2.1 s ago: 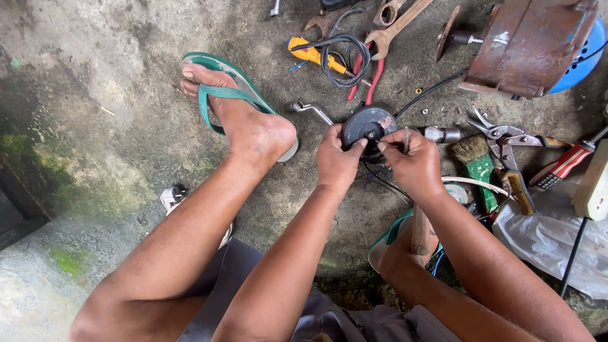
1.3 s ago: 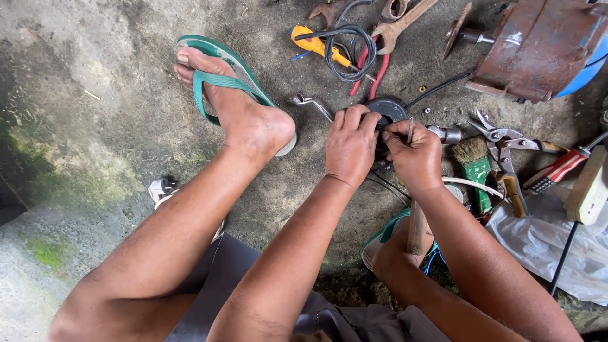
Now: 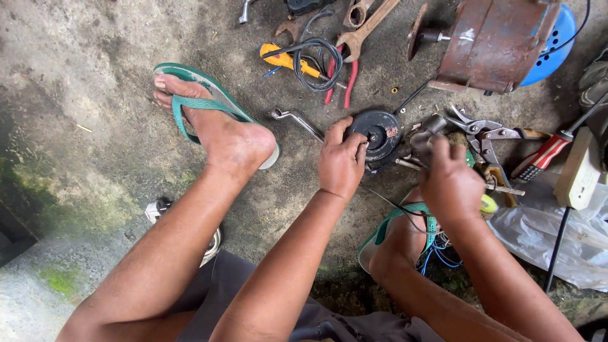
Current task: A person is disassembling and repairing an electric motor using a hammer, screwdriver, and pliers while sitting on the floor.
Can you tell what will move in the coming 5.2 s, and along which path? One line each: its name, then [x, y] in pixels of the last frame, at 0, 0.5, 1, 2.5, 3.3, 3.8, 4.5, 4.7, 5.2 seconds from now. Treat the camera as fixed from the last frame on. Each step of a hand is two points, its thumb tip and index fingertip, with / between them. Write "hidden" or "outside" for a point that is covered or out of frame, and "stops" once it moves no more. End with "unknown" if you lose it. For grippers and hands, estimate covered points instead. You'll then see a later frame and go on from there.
black round impeller disc: [374, 135] [381, 132] [376, 130] [379, 130] [384, 128] stops
wooden-handled hammer: [435, 152] [448, 164] [431, 153] stops
lime-green screwdriver: [483, 201] [456, 214] [429, 226] [407, 158] [402, 164] [406, 158] [404, 152] [405, 151] [401, 153]
thin metal wire: [389, 202] [394, 201] [388, 200] [389, 200] [404, 201] stops
left hand: [364, 145]/[364, 141] [367, 139]/[372, 129] [371, 136]/[374, 133] [371, 135]/[375, 134] [387, 156]/[386, 140] [394, 160]/[388, 135] [394, 155]/[389, 134] stops
right hand: [425, 176]/[439, 145] [462, 204]/[468, 183] [412, 238]/[414, 210] [424, 171]/[420, 158] [415, 184]/[410, 172] [420, 177]/[418, 164] [422, 169]/[417, 156] [423, 168]/[418, 154] [418, 173]/[411, 155]

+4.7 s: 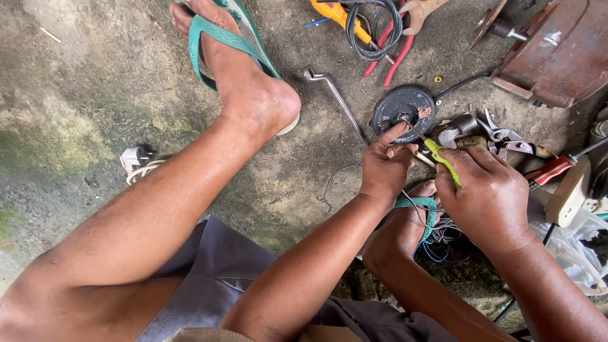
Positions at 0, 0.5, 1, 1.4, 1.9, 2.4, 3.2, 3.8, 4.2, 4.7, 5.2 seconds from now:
black round impeller disc: [404, 114] [405, 117] [404, 114] [404, 114] [402, 113] [404, 112] [408, 110] [403, 113] [397, 110] [394, 107] [391, 103]
lime-green screwdriver: [431, 146] [426, 148] [421, 145] [418, 141] [428, 142] [417, 138] [434, 136] [436, 142] [430, 145] [426, 144] [424, 144]
thin metal wire: [409, 199] [407, 201] [403, 196] [405, 198] [404, 195] [405, 194] [402, 187] [398, 183] [394, 186] [390, 186] [385, 183]
left hand: [412, 149]/[404, 125] [406, 149]/[405, 128] [404, 130]/[403, 124] [402, 128]/[402, 124] [405, 130]/[400, 120] [404, 128]/[403, 122] [386, 118]/[376, 93] [386, 118]/[374, 100] [383, 119]/[374, 90] [380, 117]/[373, 86] [385, 116]/[380, 94]
right hand: [447, 166]/[445, 151] [440, 171]/[438, 151] [430, 164]/[429, 159] [427, 157]/[428, 158] [438, 158]/[441, 140] [435, 154]/[438, 144] [449, 154]/[462, 135] [454, 166]/[460, 138] [445, 163]/[453, 153] [443, 158]/[453, 164] [440, 163]/[438, 153]

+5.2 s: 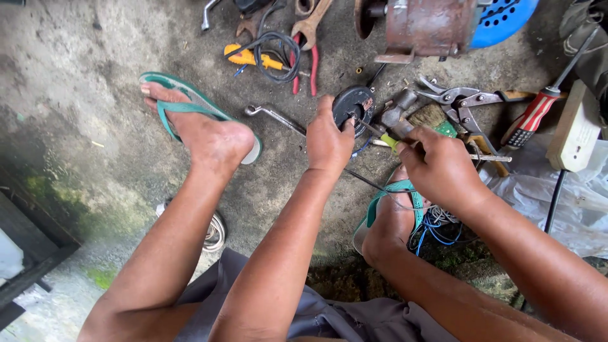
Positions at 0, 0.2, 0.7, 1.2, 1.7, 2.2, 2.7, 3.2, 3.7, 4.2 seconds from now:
black round impeller disc: [352, 110] [353, 110] [353, 110] [354, 110] [360, 109] [363, 119] [379, 147] [377, 171] [386, 176] [380, 172]
lime-green screwdriver: [387, 139] [390, 138] [383, 143] [390, 140] [390, 143] [395, 148] [401, 154] [401, 173] [409, 182] [421, 179]
thin metal wire: [371, 182] [370, 182] [372, 184] [372, 184] [376, 184] [378, 186] [390, 191] [364, 194] [336, 197] [332, 194]
left hand: [352, 122]/[340, 107] [351, 121]/[338, 104] [351, 123]/[341, 106] [353, 124]/[343, 106] [356, 123]/[347, 104] [361, 132]/[357, 113] [372, 164]/[372, 139] [384, 183]/[375, 155] [391, 193]/[387, 141] [348, 152]/[373, 142]
right hand: [405, 152]/[405, 143] [407, 155]/[411, 143] [399, 157]/[396, 155] [402, 160]/[413, 142] [401, 166]/[406, 150] [396, 163]/[401, 147] [386, 164]/[392, 178] [392, 189]/[394, 182] [395, 186]/[399, 211] [399, 188]/[400, 179]

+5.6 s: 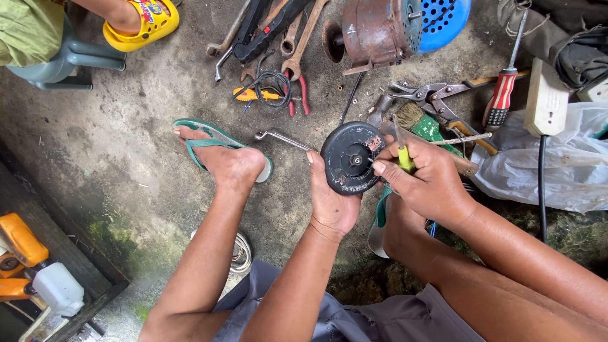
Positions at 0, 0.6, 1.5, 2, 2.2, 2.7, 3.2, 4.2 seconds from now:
black round impeller disc: [354, 159] [364, 156] [366, 157] [360, 155] [361, 153] [369, 154] [367, 154] [361, 152]
lime-green screwdriver: [403, 154] [401, 153] [436, 141] [400, 154] [398, 153] [402, 146] [411, 147] [399, 156]
thin metal wire: [371, 161] [371, 165] [397, 188] [380, 181] [379, 181] [384, 184] [387, 187] [378, 180]
left hand: [307, 154]/[343, 134] [326, 155]/[361, 135] [364, 170]/[334, 127] [357, 168]/[338, 134] [359, 167]/[341, 138] [365, 166]/[349, 141] [362, 165]/[345, 142] [356, 163]/[341, 137]
right hand: [378, 161]/[378, 161] [382, 157]/[381, 160] [414, 144]/[412, 144] [381, 158]/[381, 156] [379, 159]/[378, 159] [376, 156]/[379, 158] [387, 159]/[387, 161] [382, 157]/[382, 155]

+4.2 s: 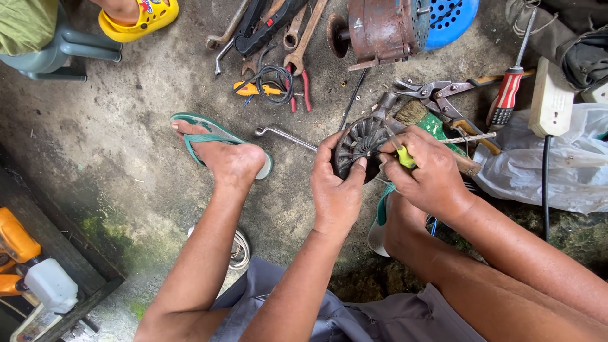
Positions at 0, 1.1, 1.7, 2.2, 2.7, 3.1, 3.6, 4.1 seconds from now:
lime-green screwdriver: [403, 154] [403, 149] [402, 152] [398, 150] [399, 148] [417, 145] [413, 146] [411, 148]
left hand: [359, 161]/[344, 135] [363, 161]/[350, 134] [362, 165]/[352, 138] [362, 164]/[350, 137] [364, 164]/[364, 138] [359, 161]/[338, 135] stops
right hand: [386, 155]/[386, 153] [384, 160]/[382, 153] [382, 175]/[387, 169] [381, 165]/[382, 156] [386, 172]/[386, 163] [399, 165]/[397, 152] [393, 165]/[394, 154] [388, 165]/[392, 154]

